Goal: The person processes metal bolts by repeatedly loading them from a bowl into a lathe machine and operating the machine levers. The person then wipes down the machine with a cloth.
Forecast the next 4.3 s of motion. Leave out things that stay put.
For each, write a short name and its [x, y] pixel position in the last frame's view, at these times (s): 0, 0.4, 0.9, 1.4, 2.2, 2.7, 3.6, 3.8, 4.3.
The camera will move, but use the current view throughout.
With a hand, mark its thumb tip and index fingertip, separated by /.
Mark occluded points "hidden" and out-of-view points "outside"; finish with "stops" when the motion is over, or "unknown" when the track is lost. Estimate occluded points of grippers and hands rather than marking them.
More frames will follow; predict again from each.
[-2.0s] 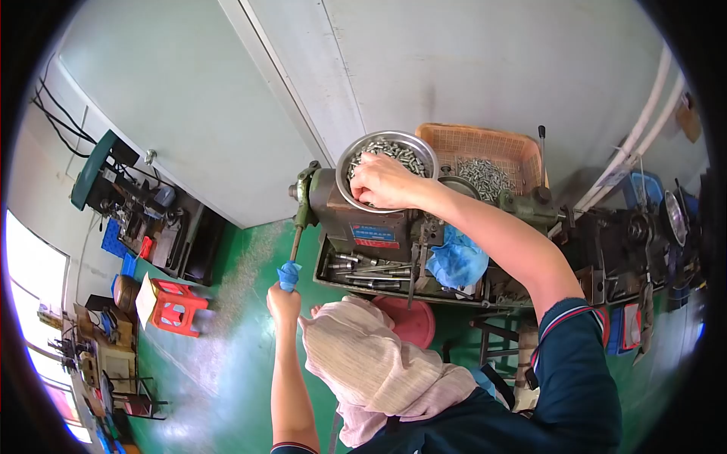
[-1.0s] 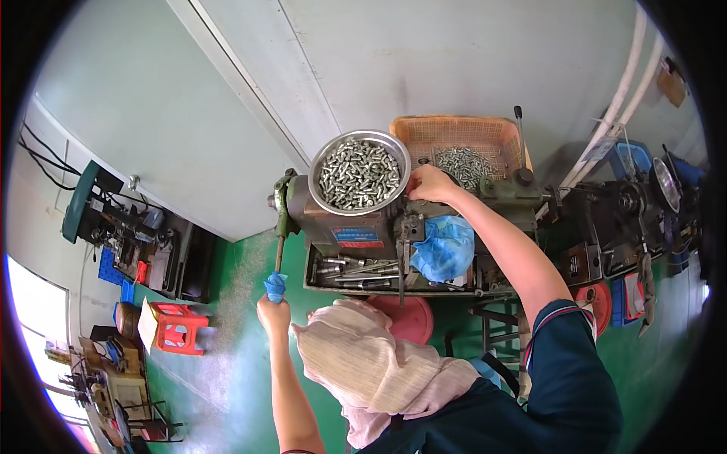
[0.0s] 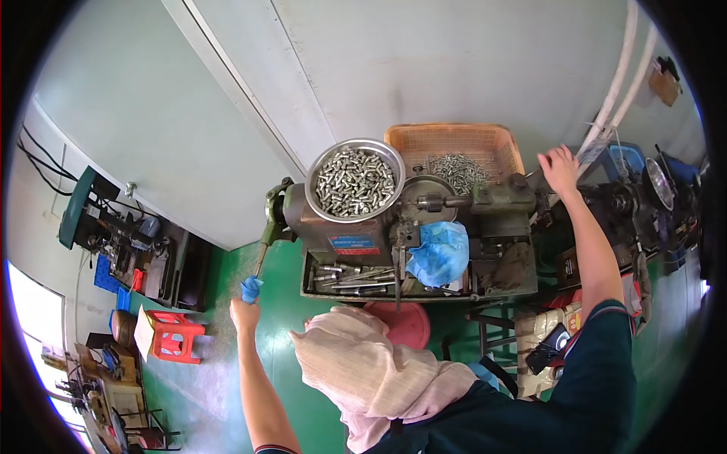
lever with blue-wrapped handle: [260, 260] [259, 259] [259, 261] [260, 261] [270, 264] [277, 263] stops
metal lever with black grip: [543, 167] [553, 191] [552, 192] [550, 179] [514, 144] stops
left hand: [252, 301]/[252, 299] [252, 300]/[252, 298] [253, 300]/[251, 297] [253, 301]/[252, 299] [269, 305]/[268, 303] [278, 305]/[277, 304] stops
right hand: [540, 157]/[550, 159] [555, 193]/[574, 202] [554, 195]/[573, 202] [551, 182]/[565, 177] [405, 205]/[406, 200] [438, 202]/[443, 187] [443, 248]/[441, 247] [409, 210]/[408, 208] [343, 204]/[341, 200]

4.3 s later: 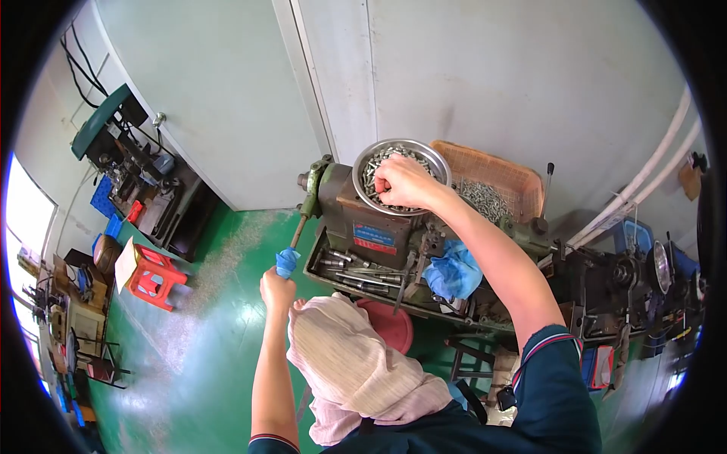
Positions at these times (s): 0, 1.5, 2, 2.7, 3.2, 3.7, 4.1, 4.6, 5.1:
lever with blue-wrapped handle: [296, 235] [296, 235] [296, 234] [278, 227] [277, 227] [277, 227] [275, 228] [277, 227] [290, 233]
metal lever with black grip: [546, 191] [546, 191] [546, 191] [557, 203] [566, 240] [566, 242] [565, 241] [546, 187] [546, 187]
left hand: [285, 276]/[285, 273] [283, 276]/[282, 274] [283, 275]/[282, 273] [257, 263]/[258, 261] [255, 264]/[257, 261] [255, 263]/[256, 261] [256, 263]/[256, 261] [255, 263]/[256, 261] [276, 274]/[274, 272]
right hand: [387, 195]/[386, 191] [437, 215]/[439, 211] [434, 215]/[436, 209] [551, 195]/[557, 198] [571, 246]/[583, 257] [570, 248]/[582, 260] [569, 247]/[582, 258] [461, 203]/[462, 196] [436, 215]/[436, 209]

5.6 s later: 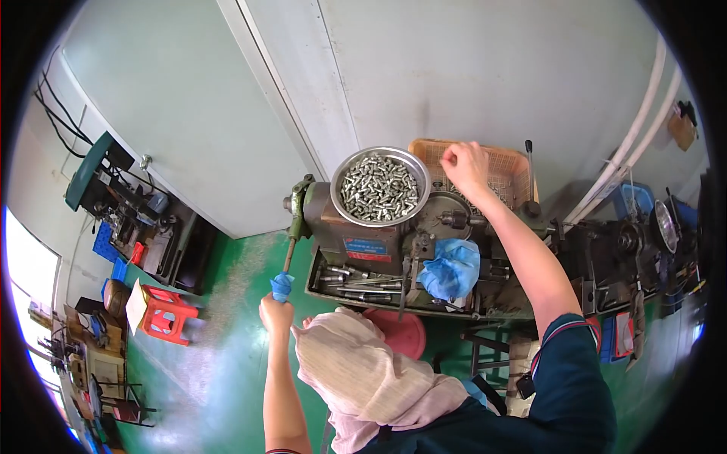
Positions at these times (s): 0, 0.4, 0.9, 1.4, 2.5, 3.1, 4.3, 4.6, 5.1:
lever with blue-wrapped handle: [289, 257] [289, 256] [288, 257] [288, 257] [274, 255] [269, 253] [270, 253] [269, 253] [278, 257]
metal lever with black grip: [530, 170] [530, 170] [530, 170] [530, 170] [530, 170] [552, 189] [563, 222] [556, 188] [542, 174]
small metal bolt: hidden [389, 173] [434, 159] [424, 210] hidden hidden hidden hidden hidden
left hand: [283, 300]/[281, 297] [283, 299]/[282, 298] [283, 299]/[281, 297] [283, 298]/[282, 298] [262, 293]/[261, 292] [256, 292]/[257, 288] [257, 291]/[257, 287] [256, 292]/[257, 288] [267, 299]/[270, 295]
right hand: [449, 161]/[451, 160] [392, 175]/[394, 173] [436, 160]/[438, 156] [426, 218]/[426, 213] [420, 217]/[421, 210] [546, 178]/[555, 179] [567, 226]/[584, 238] [544, 185]/[555, 173] [425, 216]/[424, 210]

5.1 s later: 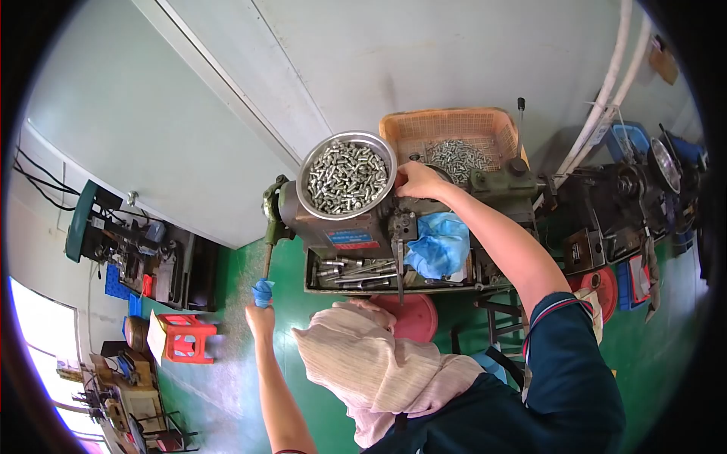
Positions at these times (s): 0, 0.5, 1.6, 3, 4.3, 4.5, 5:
left hand: [265, 306]/[267, 302] [281, 304]/[280, 302] stops
right hand: [401, 195]/[400, 188] [424, 152]/[425, 149] [361, 159]/[360, 155] [344, 177]/[349, 172] [360, 196]/[364, 189] [360, 190]/[363, 185] [374, 151]/[365, 146]

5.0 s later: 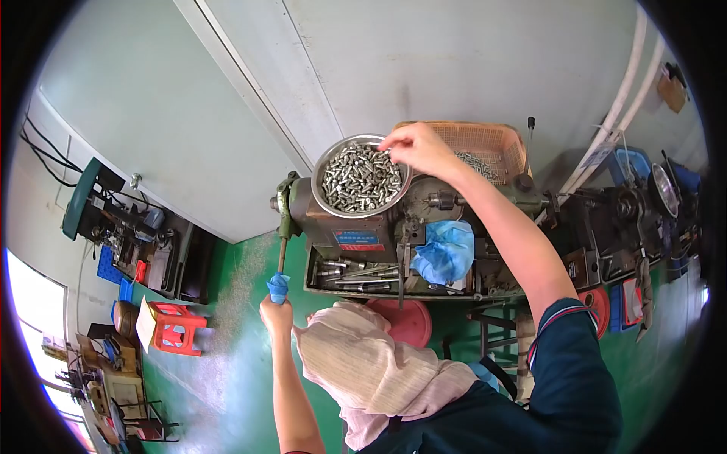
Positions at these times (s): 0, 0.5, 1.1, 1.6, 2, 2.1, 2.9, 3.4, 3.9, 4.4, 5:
lever with blue-wrapped handle: [282, 257] [282, 257] [282, 258] [264, 255] [264, 254] [264, 255] [263, 254] [262, 255] [264, 255] [271, 257] [281, 258]
metal lever with black grip: [529, 144] [529, 144] [529, 144] [529, 144] [544, 159] [549, 168] [556, 194] [555, 192] [520, 142] stops
left hand: [283, 298]/[283, 298] [283, 299]/[281, 299] [283, 298]/[282, 298] [254, 293]/[252, 293] [255, 295]/[253, 293] [254, 294]/[253, 293] [256, 292]/[253, 292] [255, 294]/[253, 293] [253, 296]/[255, 292] [265, 301]/[265, 296] [281, 299]/[280, 298]
right hand: [393, 155]/[385, 149] [414, 199]/[414, 192] [409, 205]/[411, 198] [418, 185]/[420, 178] [536, 157]/[545, 154] [546, 164]/[557, 160] [561, 197]/[580, 206] [562, 197]/[578, 201] [425, 190]/[423, 184] [411, 202]/[412, 196] [414, 141]/[415, 141]

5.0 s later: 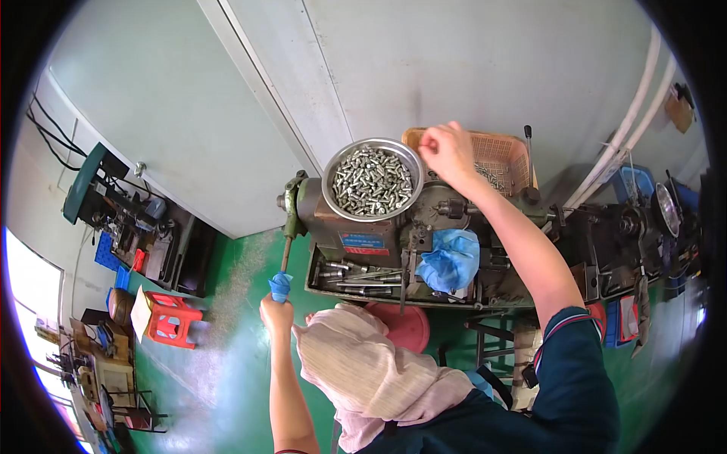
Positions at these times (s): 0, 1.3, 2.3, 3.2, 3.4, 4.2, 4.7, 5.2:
lever with blue-wrapped handle: [285, 257] [286, 257] [268, 253] [267, 253] [268, 252] [266, 253] [272, 255] [284, 256]
metal lever with black grip: [529, 155] [529, 155] [530, 155] [561, 207] [561, 207] [534, 156] stops
left hand: [283, 298]/[282, 297] [284, 297]/[282, 297] [257, 291]/[254, 291] [257, 290]/[254, 289] [257, 290]/[255, 288] [255, 292]/[254, 290] [264, 297]/[264, 294] [282, 298]/[279, 297]
right hand: [428, 148]/[429, 148] [423, 208]/[423, 204] [502, 158]/[509, 154] [570, 212]/[586, 221] [570, 213]/[586, 224] [506, 162]/[512, 153] [421, 207]/[421, 201] [440, 178]/[443, 175]

